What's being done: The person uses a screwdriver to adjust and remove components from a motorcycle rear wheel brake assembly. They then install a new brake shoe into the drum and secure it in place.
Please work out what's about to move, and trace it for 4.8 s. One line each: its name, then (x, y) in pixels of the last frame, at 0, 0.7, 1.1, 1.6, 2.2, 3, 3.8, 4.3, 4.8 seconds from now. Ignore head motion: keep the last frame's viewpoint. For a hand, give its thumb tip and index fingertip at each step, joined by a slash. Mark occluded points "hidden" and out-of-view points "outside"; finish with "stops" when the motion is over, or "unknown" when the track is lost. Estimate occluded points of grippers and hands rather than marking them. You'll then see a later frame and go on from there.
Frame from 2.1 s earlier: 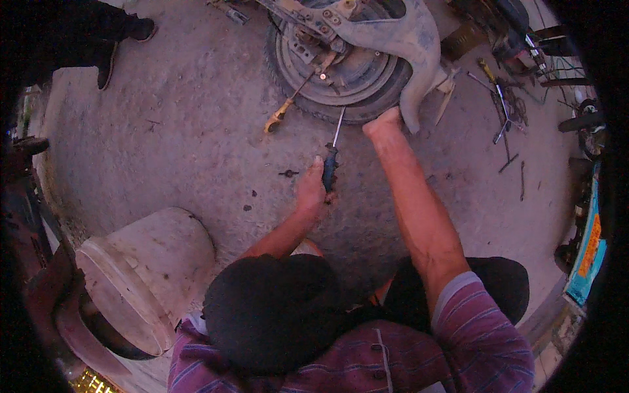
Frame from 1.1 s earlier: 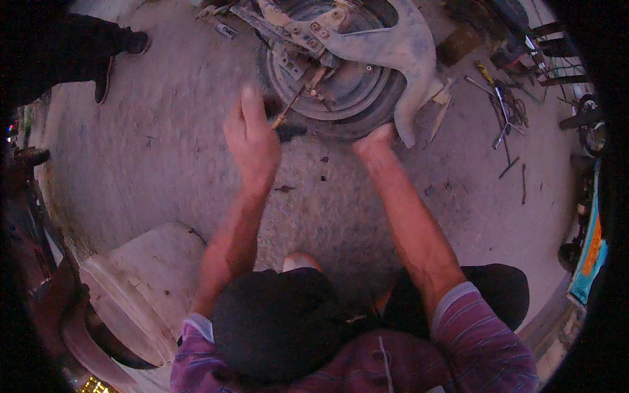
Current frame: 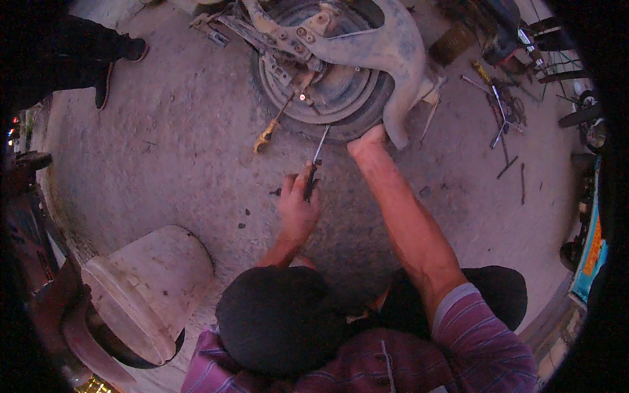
black-handled screwdriver: (312, 170) (307, 160) (298, 128) (280, 106) (266, 137) hidden (179, 205) (272, 229) (272, 229)
yellow-handled screwdriver: (270, 129) (270, 129) (270, 129) (270, 129) (270, 129) (270, 129) (270, 129) (270, 129) (249, 121)
left hand: (316, 187)/(308, 163) (311, 174)/(302, 157) (273, 94)/(267, 92) (223, 64)/(236, 69) (227, 127)/(222, 134) (275, 122)/(267, 114) (185, 199)/(175, 195) (259, 170)/(250, 155) (263, 141)/(253, 130)
right hand: (381, 109)/(363, 98) (378, 110)/(362, 101) (379, 111)/(360, 100) (378, 128)/(362, 126) (353, 125)/(336, 136) (416, 224)/(402, 231) (407, 240)/(399, 230) (168, 343)/(157, 328) (220, 307)/(200, 266)

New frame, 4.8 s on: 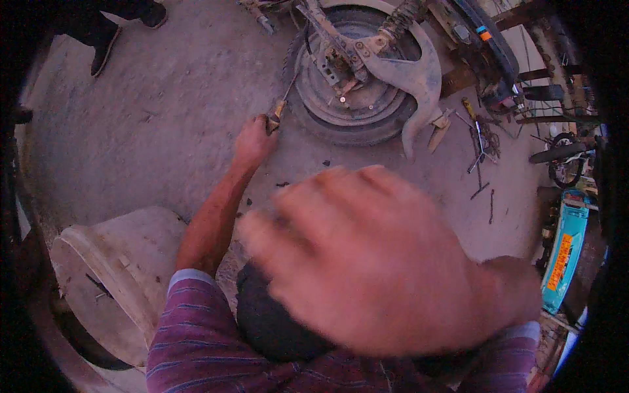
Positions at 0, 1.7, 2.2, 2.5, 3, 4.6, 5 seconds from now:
yellow-handled screwdriver: (279, 110) (303, 168) (320, 171) (322, 169) (319, 159) (296, 94) (289, 132)
left hand: (274, 134)/(264, 122) (290, 196)/(290, 169) (317, 196)/(318, 168) (318, 198)/(321, 170) (314, 183)/(315, 160) (282, 54)/(275, 63) (271, 122)/(264, 123)
right hand: (293, 272)/(280, 223) (362, 128)/(361, 128) (359, 130)/(356, 130) (361, 129)/(358, 129) (361, 131)/(360, 129) (365, 131)/(366, 130) (371, 130)/(369, 130)

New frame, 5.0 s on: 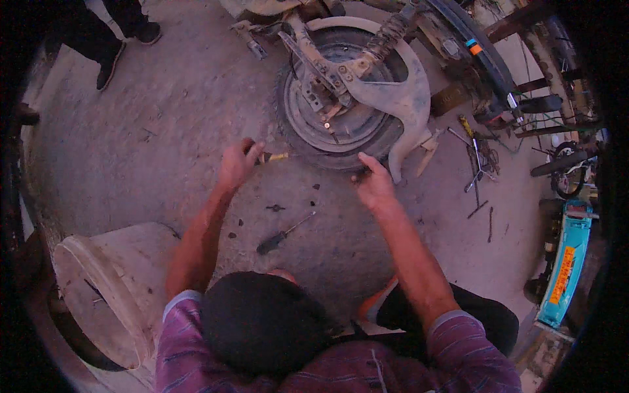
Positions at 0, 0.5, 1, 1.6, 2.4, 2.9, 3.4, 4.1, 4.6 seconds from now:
yellow-handled screwdriver: (278, 157) (261, 178) (288, 195) (311, 194) (313, 190) (308, 180) (300, 123) (303, 190) (308, 188)
left hand: (262, 146)/(257, 147) (254, 193)/(244, 184) (280, 216)/(277, 194) (311, 212)/(306, 192) (311, 203)/(305, 186) (301, 180)/(297, 180) (297, 69)/(290, 104) (298, 206)/(296, 189) (307, 200)/(303, 188)
right hand: (362, 155)/(361, 153) (353, 159)/(354, 156) (363, 151)/(365, 151) (347, 158)/(349, 150) (347, 157)/(349, 152) (344, 159)/(348, 155) (343, 163)/(344, 157) (350, 153)/(353, 150) (350, 156)/(350, 151)

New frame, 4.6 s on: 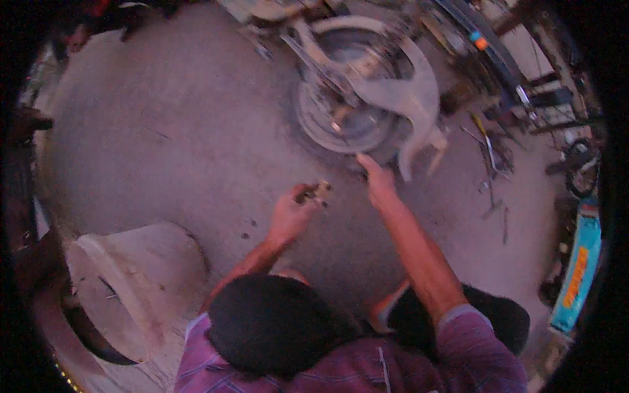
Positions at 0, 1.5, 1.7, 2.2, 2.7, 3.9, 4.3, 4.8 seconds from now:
yellow-handled screwdriver: (320, 190) hidden (296, 112) (285, 148) (309, 175) (317, 195) (311, 180) (322, 138)
left hand: (319, 201)/(315, 189) (293, 87)/(290, 87) (287, 64)/(286, 67) (261, 117)/(262, 122) (299, 184)/(291, 178) (319, 214)/(313, 195) (307, 195)/(302, 183) (321, 141)/(309, 137)
right hand: (362, 157)/(362, 153) (350, 165)/(348, 162) (348, 164)/(348, 163) (354, 164)/(353, 162) (375, 159)/(381, 150) (350, 161)/(357, 149) (348, 161)/(349, 157) (345, 167)/(346, 162)

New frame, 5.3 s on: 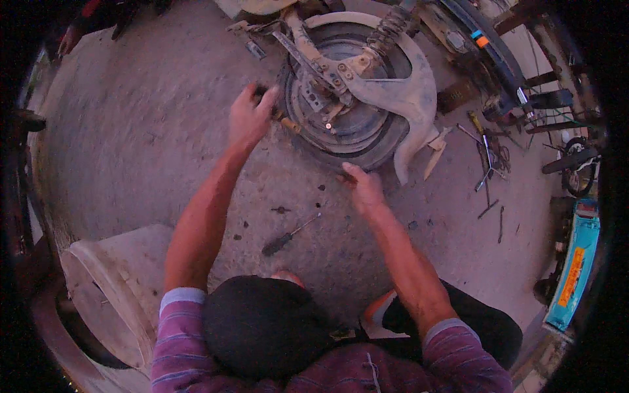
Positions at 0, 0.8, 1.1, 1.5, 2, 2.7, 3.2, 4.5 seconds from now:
yellow-handled screwdriver: (289, 124) (291, 185) (295, 194) (312, 196) (307, 183) (303, 163) (291, 117) (273, 196)
left hand: (277, 91)/(270, 98) (285, 204)/(276, 196) (289, 215)/(277, 197) (312, 220)/(307, 198) (301, 207)/(298, 186) (299, 170)/(289, 166) (287, 86)/(277, 91) (258, 204)/(262, 200)
right hand: (349, 164)/(350, 158) (345, 157)/(346, 151) (353, 156)/(354, 150) (356, 155)/(356, 146) (355, 157)/(355, 146) (348, 167)/(349, 164) (346, 169)/(346, 166) (337, 160)/(337, 158)

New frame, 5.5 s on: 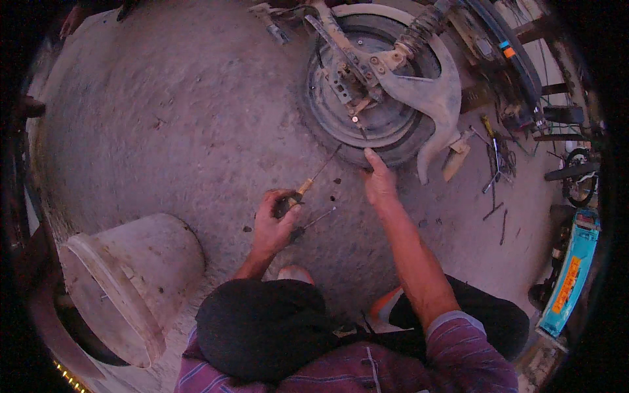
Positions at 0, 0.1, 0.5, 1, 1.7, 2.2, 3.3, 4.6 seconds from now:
yellow-handled screwdriver: (305, 187) (307, 186) (322, 188) (334, 192) (334, 194) (335, 189) (303, 106) (305, 192)
left hand: (295, 209)/(290, 194) (298, 209)/(294, 193) (319, 212)/(312, 193) (336, 215)/(330, 191) (337, 214)/(328, 189) (335, 214)/(331, 186) (285, 73)/(282, 74) (302, 210)/(297, 190)
right hand: (368, 151)/(369, 145) (368, 151)/(371, 144) (367, 154)/(368, 145) (366, 154)/(366, 144) (366, 153)/(364, 148) (366, 153)/(365, 146) (356, 162)/(355, 158) (363, 153)/(363, 142)

